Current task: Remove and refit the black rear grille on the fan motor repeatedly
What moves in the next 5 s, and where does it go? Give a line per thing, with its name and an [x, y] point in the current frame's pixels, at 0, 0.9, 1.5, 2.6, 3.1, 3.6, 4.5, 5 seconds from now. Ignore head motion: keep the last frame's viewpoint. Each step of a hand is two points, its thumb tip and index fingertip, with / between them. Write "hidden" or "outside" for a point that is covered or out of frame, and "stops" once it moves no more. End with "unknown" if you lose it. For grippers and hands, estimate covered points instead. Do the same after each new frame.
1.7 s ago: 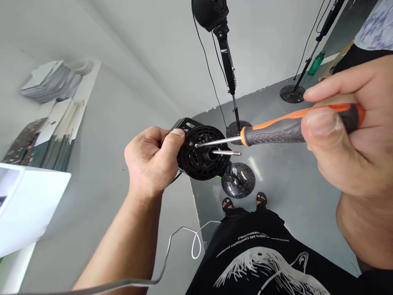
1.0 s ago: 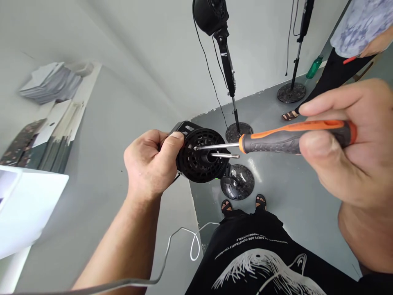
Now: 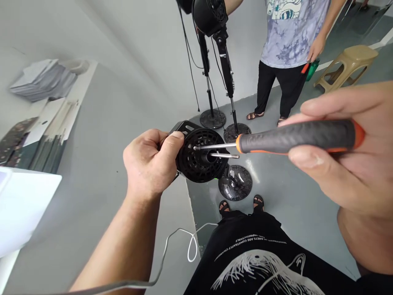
orange and grey screwdriver: [284, 139] [281, 146] hidden [280, 146] [280, 148] [275, 142] [276, 154] [276, 147]
right hand: [283, 147]/[292, 118] [279, 167]/[278, 119] unknown

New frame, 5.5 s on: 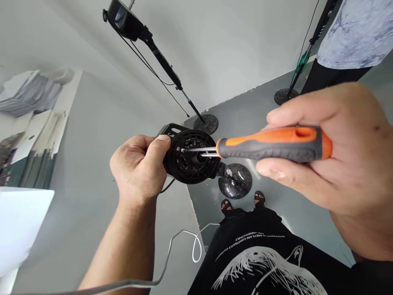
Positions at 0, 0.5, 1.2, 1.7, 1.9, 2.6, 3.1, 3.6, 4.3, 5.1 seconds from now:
orange and grey screwdriver: [261, 146] [257, 137] [258, 149] [257, 150] [254, 144] [257, 148] [254, 144] [251, 138] [251, 139] [245, 152]
small silver screw: [182, 150] [183, 150] [185, 151] [190, 152] [189, 151] [183, 150] [181, 151] stops
right hand: [261, 153]/[267, 138] [258, 145]/[269, 132] [258, 163]/[259, 111] [268, 162]/[248, 135] [252, 152]/[260, 134] [263, 166]/[251, 141] [262, 155]/[252, 142] [258, 144]/[261, 128] [257, 145]/[266, 126] [247, 152]/[259, 150]

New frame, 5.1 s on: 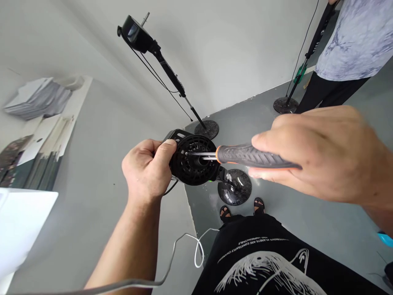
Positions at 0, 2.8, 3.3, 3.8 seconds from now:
orange and grey screwdriver: [246, 155] hidden hidden [312, 157]
left hand: [171, 142]/[168, 152] [25, 268]/[34, 261] unknown

